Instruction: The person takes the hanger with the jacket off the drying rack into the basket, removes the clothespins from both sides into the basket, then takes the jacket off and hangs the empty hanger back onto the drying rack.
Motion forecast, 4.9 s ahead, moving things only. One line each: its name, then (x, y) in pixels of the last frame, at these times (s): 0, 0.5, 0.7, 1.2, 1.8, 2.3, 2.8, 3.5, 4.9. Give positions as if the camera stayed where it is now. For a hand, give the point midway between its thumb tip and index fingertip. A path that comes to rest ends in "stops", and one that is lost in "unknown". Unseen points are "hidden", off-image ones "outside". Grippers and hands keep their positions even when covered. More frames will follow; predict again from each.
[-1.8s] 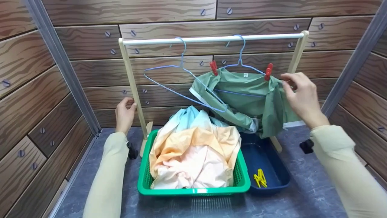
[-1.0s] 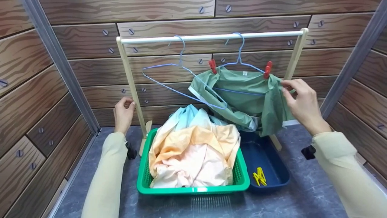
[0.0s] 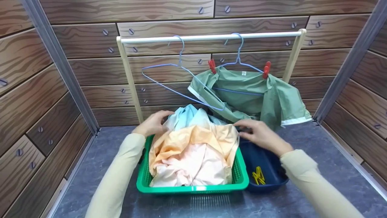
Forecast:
left hand: (177, 123) (183, 130) (180, 131) (175, 128) (170, 128) (169, 139) (166, 149) (166, 146) (163, 136)
right hand: (241, 132) (229, 130) (228, 131) (229, 127) (225, 127) (227, 131) (227, 134) (225, 130) (226, 135)

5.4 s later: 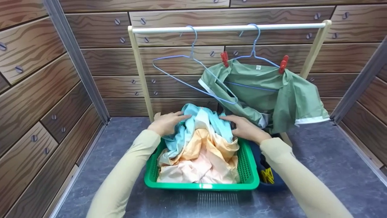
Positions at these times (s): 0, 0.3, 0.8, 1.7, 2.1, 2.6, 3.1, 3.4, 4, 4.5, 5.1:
left hand: (188, 123) (189, 125) (192, 124) (187, 113) (186, 116) (181, 149) (175, 122) (181, 119) (178, 126) (178, 122) (176, 112)
right hand: (229, 126) (233, 125) (234, 123) (240, 117) (239, 123) (235, 148) (240, 127) (232, 122) (231, 129) (233, 122) (240, 121)

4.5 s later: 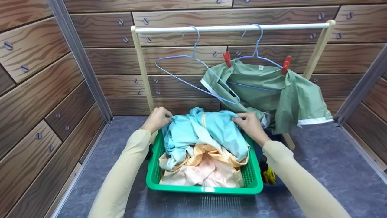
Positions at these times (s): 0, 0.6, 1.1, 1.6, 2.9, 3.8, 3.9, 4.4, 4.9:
blue and peach jacket: (204, 147) (205, 141) (203, 153) (202, 156) (207, 153) stops
left hand: (179, 122) (178, 112) (172, 146) (173, 166) (165, 146) (152, 97) (151, 94) (155, 95) (154, 96)
right hand: (235, 122) (242, 121) (242, 138) (239, 156) (253, 147) (254, 145) (255, 147) (269, 144) (306, 90)

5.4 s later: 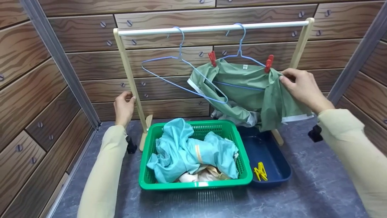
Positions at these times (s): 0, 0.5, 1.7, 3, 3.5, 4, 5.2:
green and white jacket: (249, 94) (251, 93) (271, 94) (279, 125) (263, 130) (237, 125) (200, 126)
blue wire hanger: (240, 56) (242, 55) (273, 53) (286, 99) (265, 108) (236, 113) (191, 101)
red clothespin: (269, 63) (273, 62) (307, 63) (312, 107) (294, 113) (266, 114) (227, 106)
red clothespin: (213, 59) (215, 59) (238, 53) (254, 99) (234, 111) (203, 117) (155, 112)
left hand: (142, 99) (143, 99) (167, 74) (243, 111) (226, 123) (196, 128) (151, 124)
right hand: (282, 80) (287, 77) (319, 82) (320, 122) (305, 126) (282, 125) (253, 121)

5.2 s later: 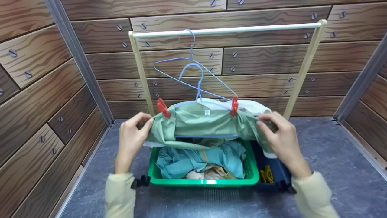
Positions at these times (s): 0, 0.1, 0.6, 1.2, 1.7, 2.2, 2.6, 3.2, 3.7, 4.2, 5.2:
green and white jacket: (207, 125) (208, 128) (208, 132) (211, 134) (213, 135) (213, 134) (213, 133) (211, 130) (210, 131) (210, 132) (221, 130)
blue wire hanger: (199, 101) (199, 106) (198, 116) (202, 122) (203, 125) (204, 124) (203, 122) (190, 114) (188, 117) (190, 117) (192, 118)
red clothespin: (234, 106) (235, 111) (233, 120) (237, 128) (239, 133) (245, 131) (258, 127) (289, 135) (271, 172) stops
red clothespin: (163, 108) (163, 112) (162, 120) (163, 126) (163, 126) (163, 126) (163, 126) (163, 126) (163, 126) (163, 126) (155, 123)
left hand: (160, 122) (161, 125) (160, 134) (164, 138) (164, 139) (165, 139) (164, 138) (155, 136) stops
right hand: (261, 122) (261, 127) (259, 136) (246, 132) (243, 136) (255, 133) (268, 130) (296, 137) (291, 144) (275, 135) (159, 127)

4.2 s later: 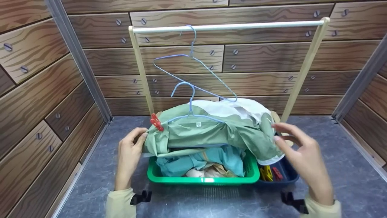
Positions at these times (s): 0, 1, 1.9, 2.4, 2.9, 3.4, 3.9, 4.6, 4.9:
green and white jacket: (211, 130) (221, 128) (219, 128) (226, 127) (208, 130) (212, 130) stops
blue wire hanger: (191, 115) (192, 115) (193, 116) (191, 104) (192, 115) (192, 115) (192, 114) stops
red clothespin: (157, 122) (156, 121) (153, 120) (171, 118) (226, 120) (285, 131) (295, 143) (268, 175) (268, 175)
right hand: (277, 134) (160, 125) (156, 123) (177, 121) (239, 122) (294, 134) (301, 145) (288, 141) (261, 135)

